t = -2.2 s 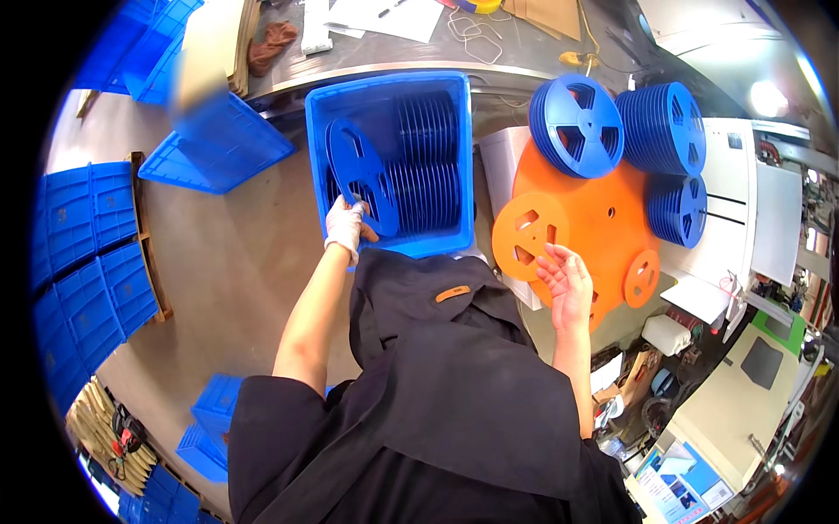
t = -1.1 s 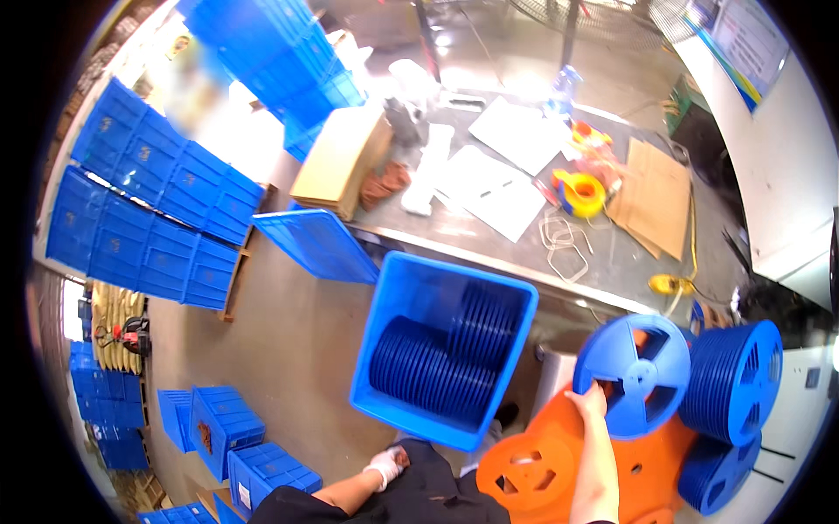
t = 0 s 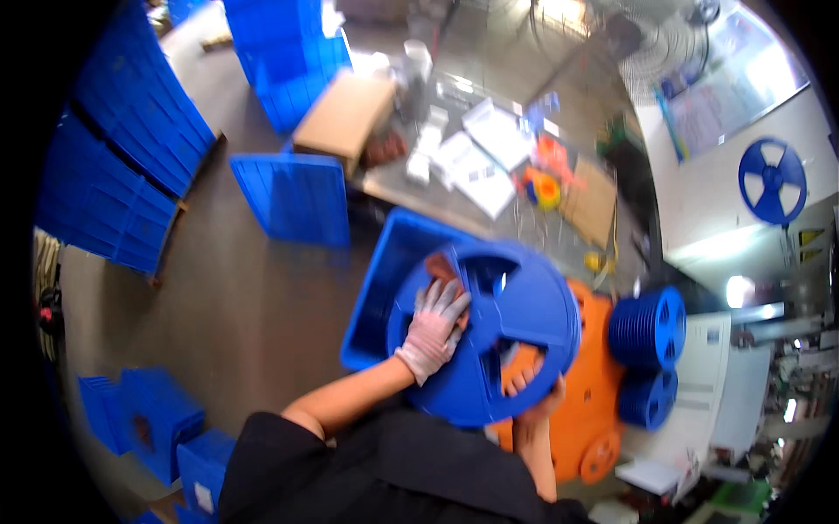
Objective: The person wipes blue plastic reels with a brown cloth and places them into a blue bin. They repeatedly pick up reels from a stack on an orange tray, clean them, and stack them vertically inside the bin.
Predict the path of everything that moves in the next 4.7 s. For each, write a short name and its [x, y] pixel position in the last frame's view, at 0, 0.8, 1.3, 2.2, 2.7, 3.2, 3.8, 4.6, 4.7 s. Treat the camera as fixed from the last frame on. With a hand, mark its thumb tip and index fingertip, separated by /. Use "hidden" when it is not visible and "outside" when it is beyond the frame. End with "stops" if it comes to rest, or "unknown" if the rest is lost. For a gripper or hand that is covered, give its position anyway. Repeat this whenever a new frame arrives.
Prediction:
brown cloth: [442, 272] [463, 298] [422, 302] [414, 337] [421, 407] [402, 397] [401, 360] [411, 333] [419, 328]
stack of blue reels: [485, 333] [477, 362] [498, 364] [517, 380] [551, 390] [542, 411] [549, 421] [557, 421] [558, 423]
blue plastic reel: hidden hidden hidden hidden [486, 341] [462, 339] [451, 312] [417, 295] [427, 292]
left hand: [458, 330]/[469, 299] [460, 339]/[475, 318] [410, 335]/[422, 322] [416, 366]/[444, 360] [425, 388]/[437, 379] [401, 362]/[407, 357] [401, 333]/[405, 328] [413, 312]/[411, 310] [421, 308]/[419, 306]
right hand: [563, 375]/[540, 371] [549, 409]/[528, 412] [569, 433]/[547, 429] [593, 414]/[574, 416] [599, 392]/[574, 384] [581, 420]/[566, 416] [578, 441]/[566, 437] [576, 447]/[565, 441] [577, 449]/[567, 444]

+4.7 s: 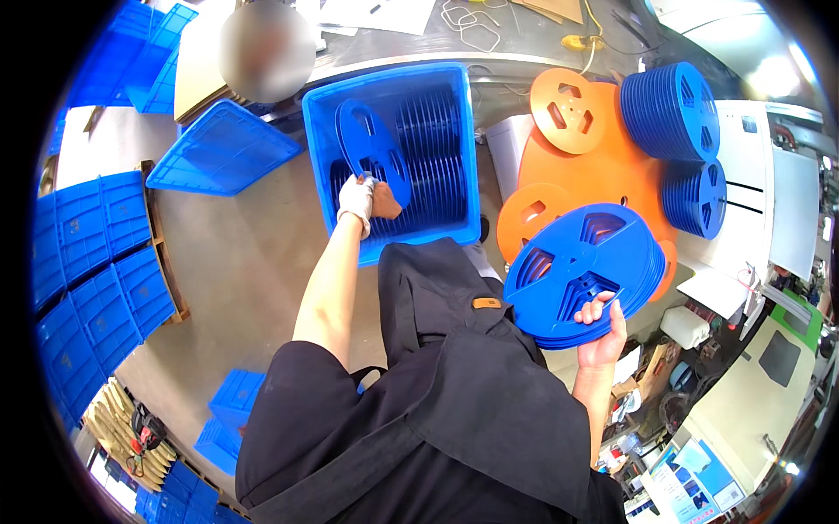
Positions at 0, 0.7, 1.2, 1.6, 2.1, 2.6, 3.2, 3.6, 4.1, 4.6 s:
brown cloth: [384, 200] [393, 217] [348, 181] [499, 227] [562, 157] [458, 244] [375, 314] [370, 303] [375, 225] [390, 206]
stack of blue reels: [583, 275] [581, 270] [524, 241] [495, 272] [482, 285] [507, 253] [573, 255] [560, 276] [575, 278] [592, 269]
blue plastic reel: hidden hidden hidden hidden hidden hidden [410, 198] [411, 193] [360, 167] [382, 153]
left hand: [374, 179]/[373, 177] [379, 198]/[378, 193] [335, 192]/[326, 169] [490, 286]/[511, 263] [552, 240]/[586, 211] [393, 287]/[415, 255] [358, 277]/[369, 255] [351, 265]/[363, 246] [364, 196]/[365, 191] [386, 186]/[384, 181]
right hand: [618, 302]/[605, 295] [628, 313]/[608, 307] [646, 325]/[609, 324] [615, 341]/[567, 342] [600, 348]/[546, 347] [639, 289]/[602, 289] [625, 257]/[593, 256] [618, 278]/[592, 279] [612, 292]/[590, 290] [633, 302]/[608, 285]

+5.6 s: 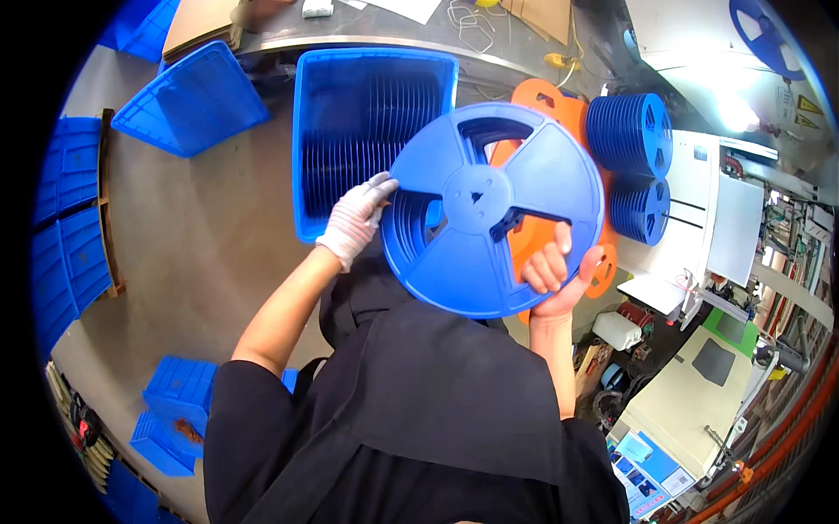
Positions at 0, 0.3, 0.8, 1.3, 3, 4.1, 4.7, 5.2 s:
brown cloth: hidden hidden [365, 257] [352, 258] [369, 126] [365, 263] [345, 226] [357, 183]
stack of blue reels: [492, 208] [498, 194] [536, 196] [530, 212] [501, 197] [562, 228] [547, 236] [562, 255]
blue plastic reel: hidden hidden hidden hidden hidden [429, 152] [348, 147] [360, 126]
left hand: [378, 205]/[395, 183] [392, 252]/[413, 214] [367, 225]/[377, 211] [344, 219]/[354, 209] [361, 140]/[356, 107] [352, 212]/[362, 203] [339, 183]/[340, 179] [352, 149]/[351, 147]
right hand: [604, 249]/[567, 250] [620, 226]/[584, 222] [582, 186]/[553, 185] [582, 219]/[554, 216] [603, 257]/[584, 249] [586, 231]/[574, 227] [588, 241]/[568, 237] [596, 265]/[576, 258]

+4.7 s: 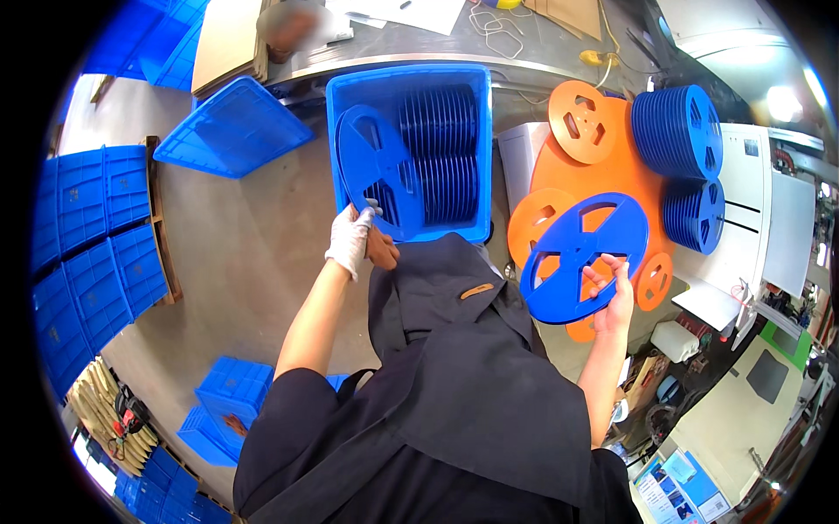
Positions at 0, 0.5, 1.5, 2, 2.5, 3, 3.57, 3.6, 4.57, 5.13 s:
brown cloth: [381, 249] [398, 202] [473, 180] [431, 241] [393, 298] [387, 286] [380, 220] [381, 217] [380, 265] [399, 267]
stack of blue reels: [585, 257] [602, 276] [484, 228] [504, 219] [464, 183] [439, 181] [364, 161] [366, 158] hidden hidden
blue plastic reel: [379, 172] [396, 145] hidden hidden hidden hidden hidden hidden hidden hidden
left hand: [372, 208]/[375, 203] [390, 169]/[389, 167] [487, 241]/[504, 211] [408, 257]/[431, 232] [390, 246]/[404, 241] [381, 236]/[392, 232] [366, 184]/[364, 190] [367, 180]/[366, 187] [374, 252]/[378, 250] [404, 279]/[403, 264]
right hand: [628, 262]/[607, 257] [637, 287]/[617, 279] [588, 276]/[555, 282] [628, 243]/[590, 226] [641, 254]/[619, 235] [590, 258]/[566, 281] [576, 273]/[558, 301] [577, 274]/[559, 301] [549, 257]/[535, 273] [632, 147]/[636, 149]

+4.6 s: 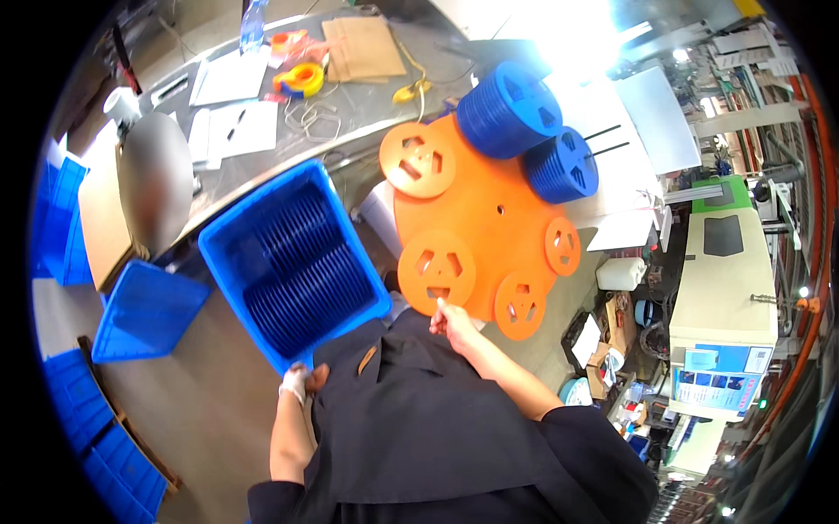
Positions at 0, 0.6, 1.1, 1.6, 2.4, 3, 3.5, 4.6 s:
stack of blue reels: [518, 105] [518, 105] [519, 106] [516, 108] [476, 195] [427, 262] [429, 263] [436, 263]
left hand: [307, 369]/[309, 366] [342, 378]/[335, 367] [351, 379]/[352, 381] [342, 384]/[339, 388] [329, 383]/[321, 370] [286, 393]/[285, 387] [308, 376]/[316, 376] [295, 393]/[301, 395]
right hand: [441, 297]/[437, 317] [467, 157]/[472, 155] [474, 100]/[478, 108] [471, 125]/[474, 123] [452, 248]/[453, 240] [411, 312]/[408, 309] [412, 331]/[410, 322] [408, 330]/[413, 304]

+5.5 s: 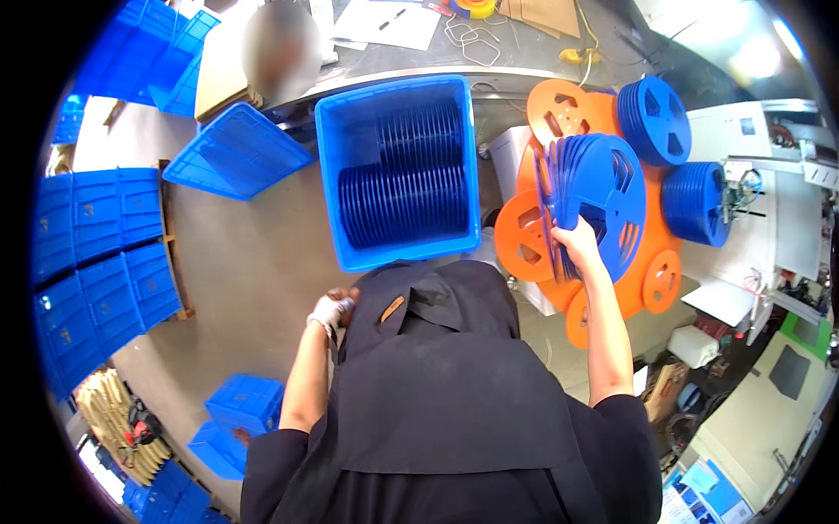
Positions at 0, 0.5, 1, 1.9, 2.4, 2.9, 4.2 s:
brown cloth: [346, 301] [358, 162] [398, 223] [363, 287] [323, 264] [353, 195] [398, 211]
stack of blue reels: [593, 207] [424, 236] [437, 244] [464, 229] [488, 235] hidden [476, 242]
blue plastic reel: hidden hidden hidden [378, 218] [337, 208] [349, 170] hidden
left hand: [350, 299]/[351, 294] [381, 227]/[378, 188] [394, 273]/[404, 248] [336, 302]/[343, 278] [298, 266]/[308, 251] [344, 198]/[345, 191] [405, 237]/[412, 214]
right hand: [554, 230]/[552, 219] [564, 290]/[530, 275] [549, 278]/[523, 271] [534, 204]/[499, 202] [559, 243]/[537, 245] unknown

